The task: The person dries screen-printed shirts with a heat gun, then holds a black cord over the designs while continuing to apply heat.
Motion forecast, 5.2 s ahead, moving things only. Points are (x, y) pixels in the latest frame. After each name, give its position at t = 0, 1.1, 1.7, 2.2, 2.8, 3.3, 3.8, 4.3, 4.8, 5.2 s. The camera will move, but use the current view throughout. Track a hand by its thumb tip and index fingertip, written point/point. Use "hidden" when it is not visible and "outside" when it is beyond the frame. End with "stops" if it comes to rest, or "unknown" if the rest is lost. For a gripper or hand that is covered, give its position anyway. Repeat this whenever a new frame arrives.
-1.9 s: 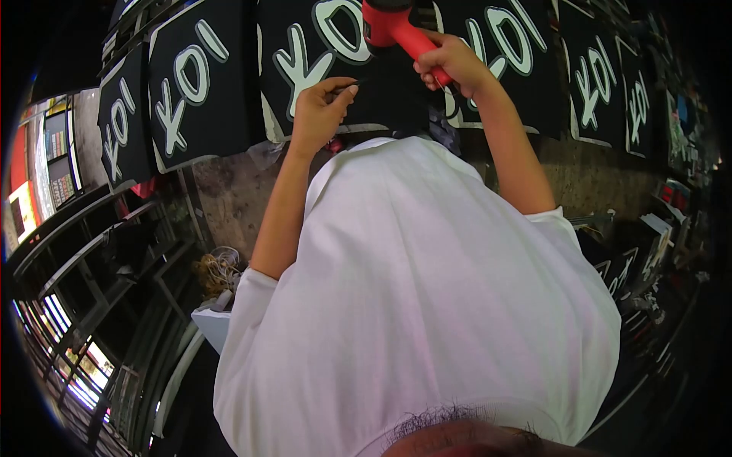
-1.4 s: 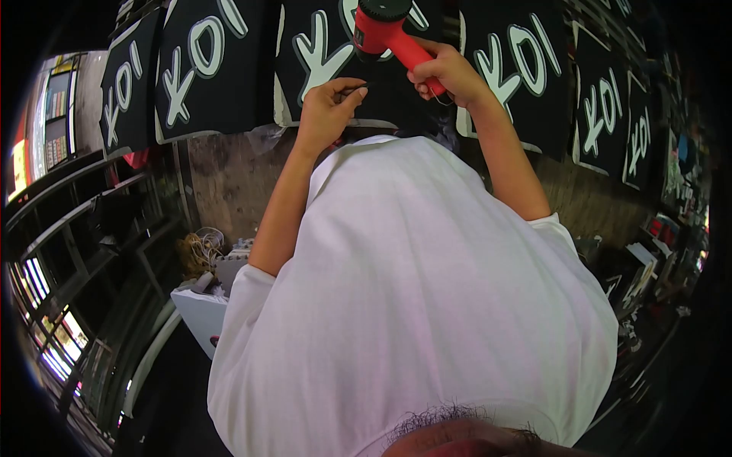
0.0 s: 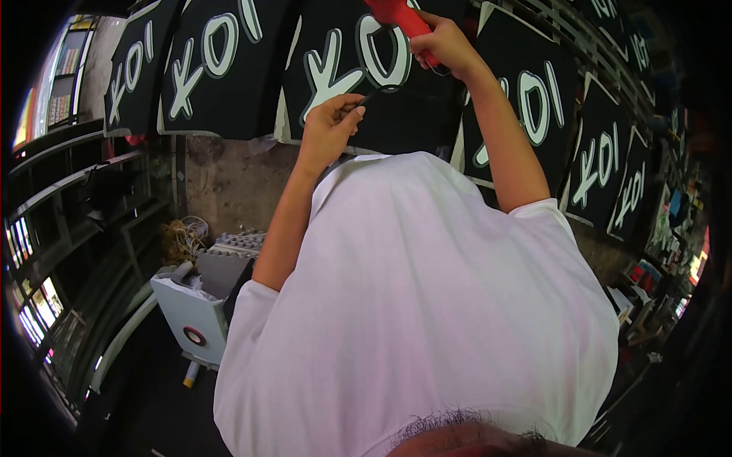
red heat gun: (400, 14) (412, 70) (408, 52) (444, 51) hidden hidden (480, 44) (497, 58) (500, 53) (499, 44)
black power cord: (375, 94) (384, 124) (390, 115) (406, 97) (431, 42) (433, 56) (453, 91) (470, 104) (464, 95) (443, 76)
left hand: (363, 107)/(363, 98) (371, 130)/(374, 122) (376, 125)/(375, 114) (392, 116)/(390, 103) (414, 62)/(412, 51) (411, 68)/(408, 60) (433, 95)/(432, 88) (451, 106)/(451, 100) (445, 98)/(445, 91) (424, 81)/(423, 76)
right hand: (411, 42)/(400, 22) (433, 114)/(416, 81) (424, 83)/(405, 56) (430, 40)/(406, 16) outside (461, 6)/outside (496, 59)/(468, 31) (521, 93)/(495, 58) (512, 71)/(490, 41) (494, 39)/(473, 14)

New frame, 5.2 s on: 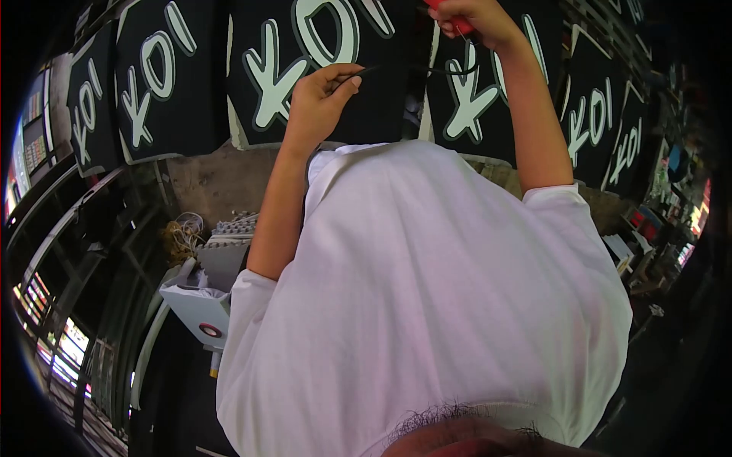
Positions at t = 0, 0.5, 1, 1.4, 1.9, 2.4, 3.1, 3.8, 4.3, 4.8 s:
red heat gun: (452, 15) outside (514, 62) (533, 109) (530, 117) (518, 149) (513, 176) (532, 174) (536, 179) (543, 171)
black power cord: (384, 66) (359, 57) (462, 145) (494, 157) (488, 166) (476, 182) (488, 186) (507, 188) (512, 191) (513, 193)
left hand: (360, 78)/(361, 69) (333, 70)/(335, 60) (450, 157)/(449, 147) (490, 178)/(487, 168) (482, 187)/(481, 176) (468, 201)/(468, 190) (480, 205)/(478, 195) (504, 206)/(501, 196) (508, 207)/(506, 197) (511, 208)/(509, 199)
right hand: (443, 12)/outside outside (529, 99)/(508, 59) (543, 134)/(521, 97) (535, 134)/(518, 96) (532, 178)/(518, 149) (534, 201)/(509, 168) (554, 195)/(530, 164) (560, 202)/(536, 173) (564, 199)/(544, 166)

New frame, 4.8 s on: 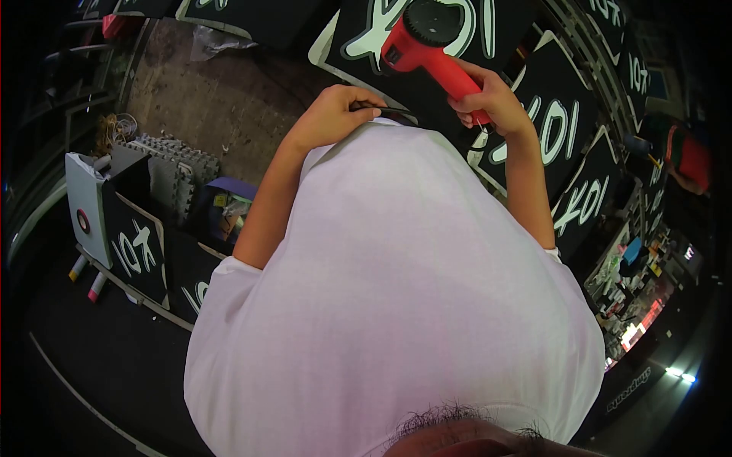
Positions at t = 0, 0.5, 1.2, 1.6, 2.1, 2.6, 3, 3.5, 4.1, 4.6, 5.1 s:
red heat gun: (428, 53) (437, 34) (466, 26) (472, 23) (434, 15) (448, 10) (470, 3) (469, 5) (436, 0) stops
black power cord: (393, 111) (397, 99) (411, 92) (418, 89) (411, 83) (412, 77) (413, 72) (416, 88) stops
left hand: (376, 109)/(380, 104) (373, 98)/(377, 91) (380, 90)/(382, 82) (381, 90)/(383, 82) (378, 85)/(381, 77) (377, 80)/(381, 73) (364, 76)/(362, 67) (368, 87)/(376, 65) stops
right hand: (459, 102)/(436, 60) (453, 82)/(437, 45) (471, 65)/(464, 39) (476, 52)/(470, 26) (450, 54)/(435, 23) (455, 44)/(444, 12) (473, 22)/outside outside (440, 22)/outside (446, 20)/outside (437, 20)/outside

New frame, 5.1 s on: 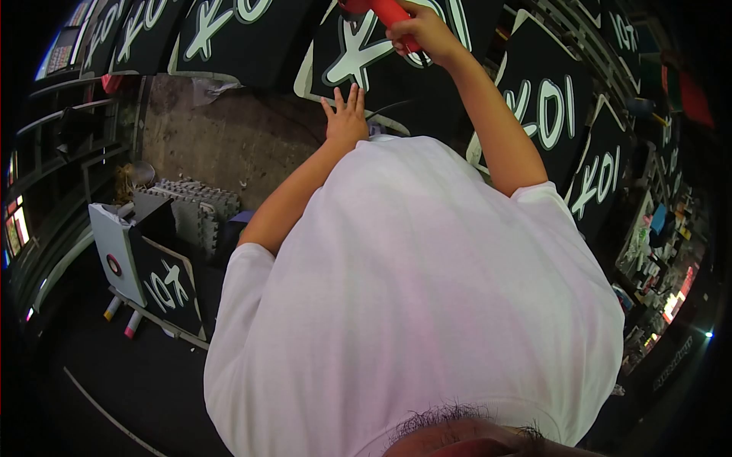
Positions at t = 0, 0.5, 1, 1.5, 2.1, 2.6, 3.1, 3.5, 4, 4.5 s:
red heat gun: (387, 11) (392, 7) (465, 13) (467, 30) (468, 12) (470, 2) (485, 8) (495, 17) (495, 46) (472, 69)
black power cord: (387, 107) (387, 107) (412, 99) (447, 98) (449, 80) (452, 72) (463, 75) (458, 90) (449, 114) (434, 123)
right hand: (390, 33)/(375, 9) (392, 24)/outside (464, 24)/outside (469, 34)/(444, 1) (461, 3)/outside outside outside (502, 28)/(487, 4) (504, 79)/(494, 46) (484, 113)/(471, 69)

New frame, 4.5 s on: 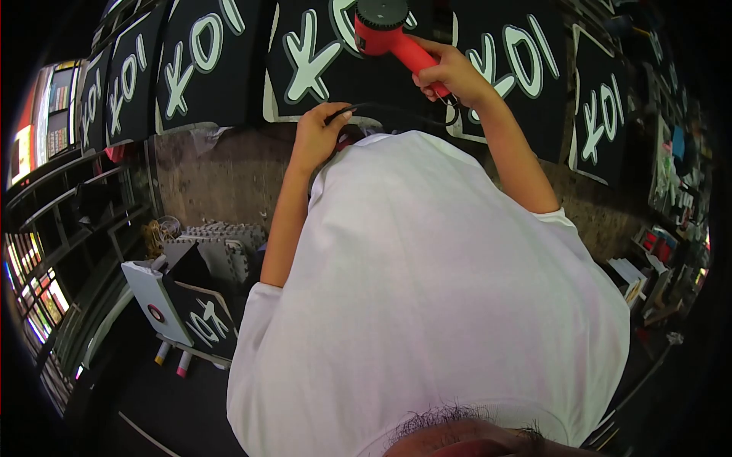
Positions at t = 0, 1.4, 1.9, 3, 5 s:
red heat gun: (393, 40) (376, 25) (396, 5) (382, 6) hidden
left hand: (349, 111)/(348, 105) (340, 121)/(327, 96) (351, 120)/(356, 112) (358, 112)/(366, 106) unknown
right hand: (420, 78)/(397, 41) (394, 53)/(378, 26) (405, 22)/outside (411, 22)/(387, 5) unknown

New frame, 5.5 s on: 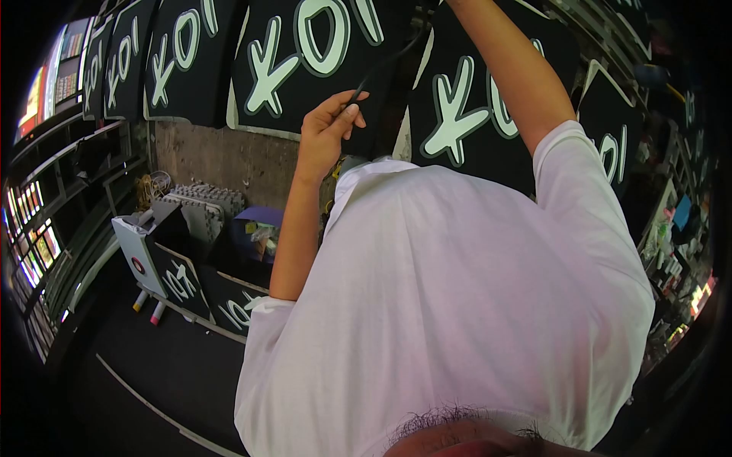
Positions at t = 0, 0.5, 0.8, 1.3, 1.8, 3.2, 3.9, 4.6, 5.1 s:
red heat gun: hidden hidden (450, 38) (425, 45) (434, 78) (502, 149) (482, 171) (473, 209) (489, 205)
black power cord: hidden (398, 83) (415, 99) (419, 124) (418, 154) (489, 205) (488, 220) (480, 228) (481, 227)

